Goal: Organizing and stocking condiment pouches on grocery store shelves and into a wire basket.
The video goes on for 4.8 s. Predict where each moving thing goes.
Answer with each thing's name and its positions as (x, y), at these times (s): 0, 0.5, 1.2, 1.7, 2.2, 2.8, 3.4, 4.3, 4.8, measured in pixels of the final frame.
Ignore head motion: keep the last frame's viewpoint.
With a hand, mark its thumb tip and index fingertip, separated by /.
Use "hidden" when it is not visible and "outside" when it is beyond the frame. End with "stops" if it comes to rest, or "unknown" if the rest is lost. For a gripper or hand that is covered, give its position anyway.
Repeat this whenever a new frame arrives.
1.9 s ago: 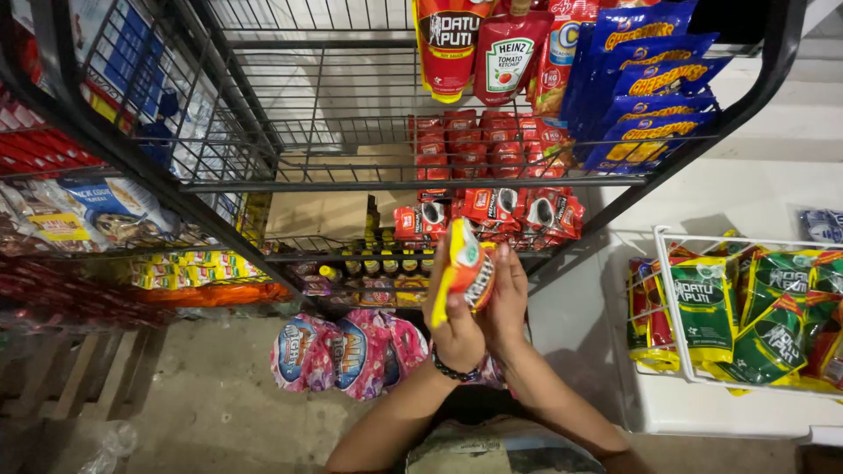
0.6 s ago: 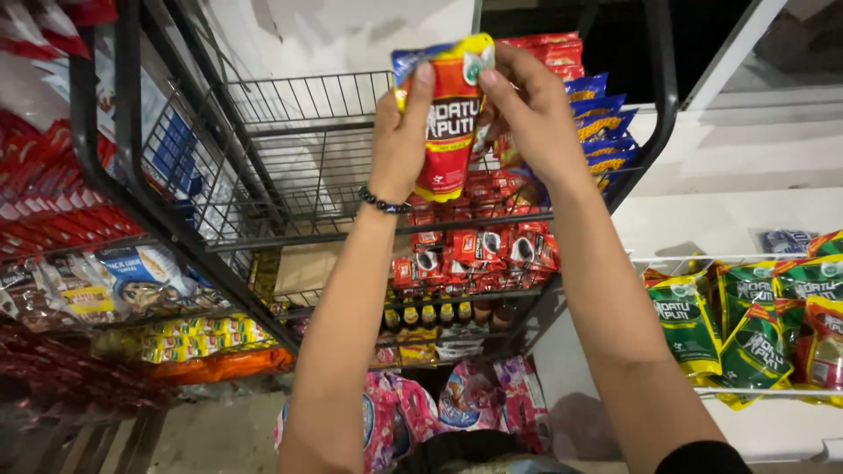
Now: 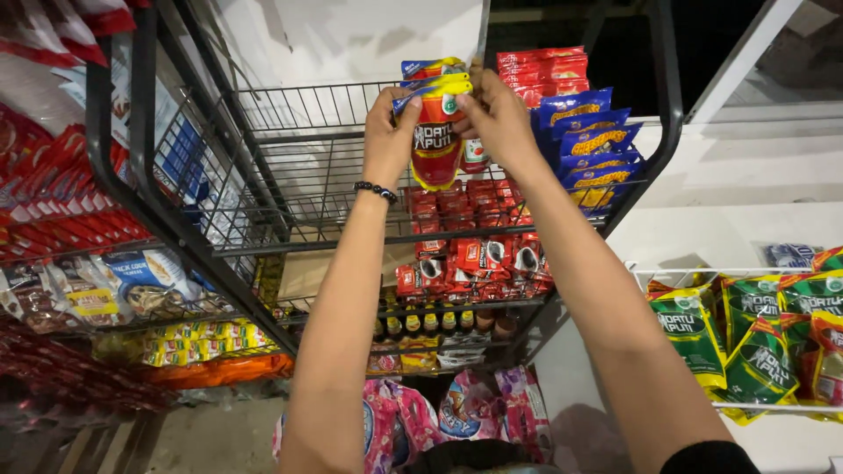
red Datu Puti soy sauce pouch: (435, 134) (436, 140) (441, 144) (443, 143) (444, 146) (478, 152) (491, 149) stops
left hand: (417, 100)/(414, 98) (424, 103)/(417, 102) (440, 170)/(406, 138) (444, 175)/(409, 141) (446, 176)/(416, 145) (459, 170)/(445, 149) (476, 165)/(458, 145) (456, 158)/(440, 140) (650, 327)/(654, 308)
right hand: (460, 96)/(462, 86) (462, 104)/(469, 96) (467, 131)/(480, 99) (472, 130)/(486, 103) (489, 120)/(489, 105) (508, 120)/(515, 106) (533, 103)/(523, 95) (592, 161)/(599, 142) (656, 335)/(655, 336)

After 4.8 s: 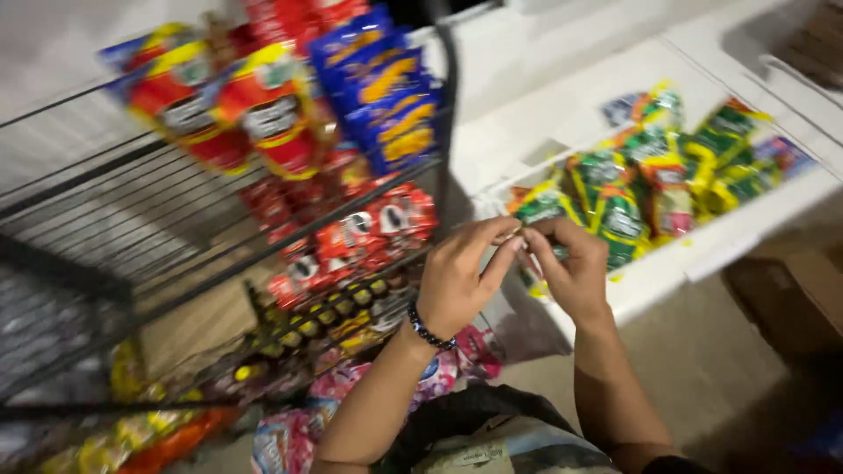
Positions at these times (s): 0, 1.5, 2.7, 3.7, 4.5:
red Datu Puti soy sauce pouch: (668, 198) (665, 207) (641, 158) (664, 133) (679, 131)
left hand: (512, 243)/(510, 221) (639, 180)/(623, 184) (651, 134)/(657, 139) (691, 164)/(672, 150) (692, 175)/(680, 142)
right hand: (530, 232)/(531, 233) (662, 186)/(680, 160) (666, 166)/(638, 162) (689, 166)/(692, 161) (684, 174)/(687, 171)

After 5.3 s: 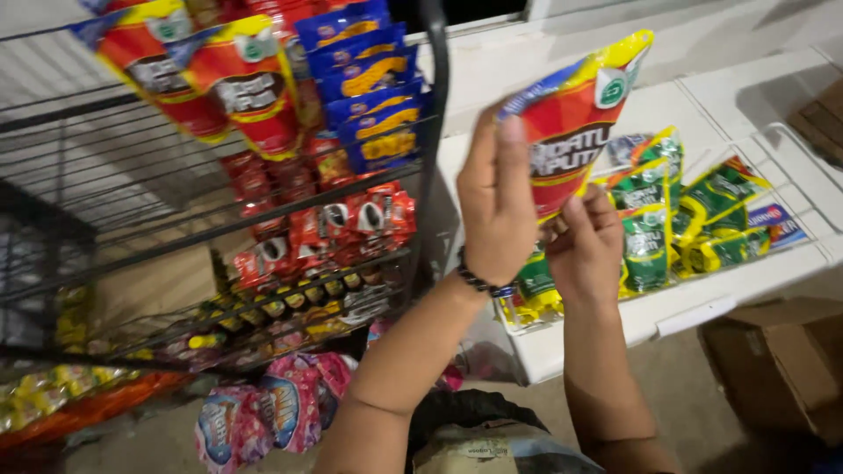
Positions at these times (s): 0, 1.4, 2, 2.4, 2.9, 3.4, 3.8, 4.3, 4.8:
red Datu Puti soy sauce pouch: (569, 138) (258, 101) (261, 107) (266, 111) (268, 113) (275, 109) (272, 109) (293, 122) (293, 122)
left hand: (513, 128)/(536, 115) (193, 57)/(226, 70) (204, 71)/(220, 87) (208, 74)/(227, 74) (288, 121)/(218, 69) (296, 138)/(232, 84) (291, 125)/(221, 73) (241, 80)/(156, 50) (190, 76)/(113, 37)
right hand: (577, 201)/(579, 196) (288, 53)/(286, 30) (281, 47)/(259, 22) (285, 45)/(269, 32) (270, 65)/(261, 35) (276, 54)/(271, 32) (276, 54)/(262, 21) (294, 45)/(282, 3) (461, 221)/(480, 239)

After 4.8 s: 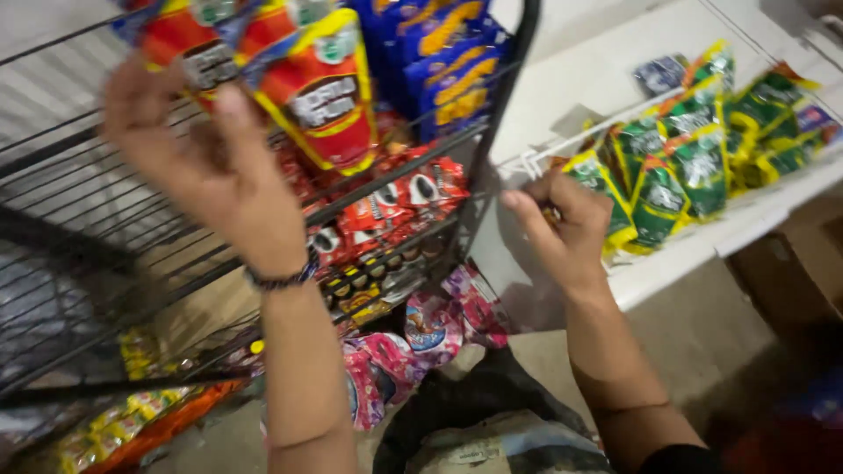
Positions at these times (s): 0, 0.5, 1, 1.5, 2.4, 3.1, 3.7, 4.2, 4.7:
green Datu Puti vinegar pouch: (599, 198) (599, 198) (599, 198) (587, 220) (628, 197) (721, 144) (742, 172) hidden hidden
green Datu Puti vinegar pouch: hidden hidden hidden hidden hidden (589, 202) (691, 140) (780, 141) (813, 130)
left hand: (228, 97)/(138, 70) (608, 209)/(595, 165) (596, 195)/(592, 178) (555, 201)/(544, 194) (614, 161)/(603, 152) (560, 187)/(563, 182) (658, 154)/(668, 139) (578, 184)/(572, 189) (539, 204)/(533, 205)
right hand: (511, 194)/(534, 208) (605, 242)/(612, 237) (673, 200)/(669, 184) (599, 185)/(598, 174) (624, 167)/(616, 161) (624, 156)/(619, 147) (680, 153)/(677, 147) (679, 161)/(671, 146) (584, 203)/(558, 190)

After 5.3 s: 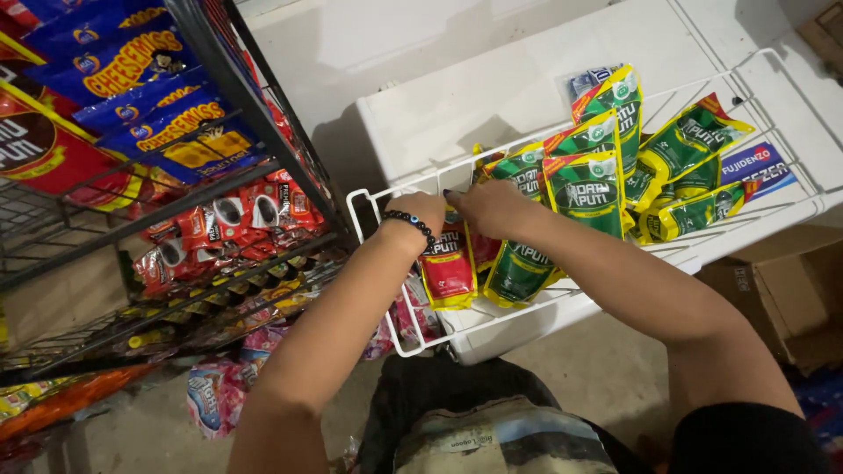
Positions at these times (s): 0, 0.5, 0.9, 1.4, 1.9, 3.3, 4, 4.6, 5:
red Datu Puti soy sauce pouch: (447, 257) (464, 251) (479, 175) (443, 184) (414, 144) (458, 103) (383, 128) outside outside
left hand: (433, 209)/(431, 210) (449, 212)/(444, 210) (460, 153)/(458, 156) (405, 115)/(406, 114) (375, 116)/(399, 108) (493, 132)/(477, 117) (338, 142)/(357, 95) outside outside
right hand: (472, 220)/(451, 200) (477, 207)/(476, 202) (521, 139)/(516, 142) (456, 214)/(435, 186) (473, 137)/(446, 161) (512, 118)/(506, 121) (475, 172)/(456, 167) (131, 175)/(127, 158) outside

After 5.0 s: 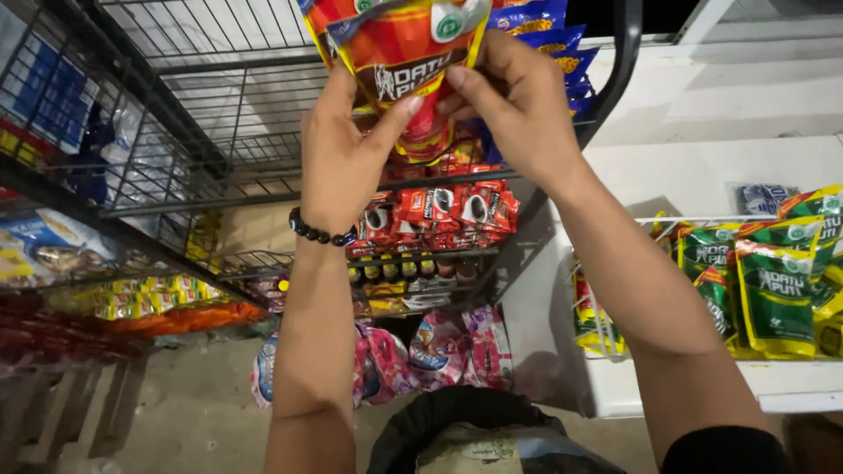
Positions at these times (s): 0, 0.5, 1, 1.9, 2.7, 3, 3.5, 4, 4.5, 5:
red Datu Puti soy sauce pouch: (412, 72) (427, 99) (433, 104) (427, 112) (423, 110) (411, 134) stops
left hand: (416, 101)/(392, 53) (422, 119)/(403, 72) (428, 123)/(409, 86) (416, 141)/(408, 96) (412, 116)/(405, 88) (366, 99)/(334, 66) (658, 265)/(662, 244) (606, 280)/(602, 278) (574, 291)/(571, 281) (597, 282)/(589, 267)
right hand: (459, 70)/(449, 52) (465, 101)/(460, 85) (469, 81)/(479, 55) (450, 91)/(467, 76) (465, 78)/(462, 56) (533, 82)/(544, 37) (743, 219)/(749, 202) (634, 287)/(624, 268) (603, 301)/(603, 275) (640, 286)/(639, 273)

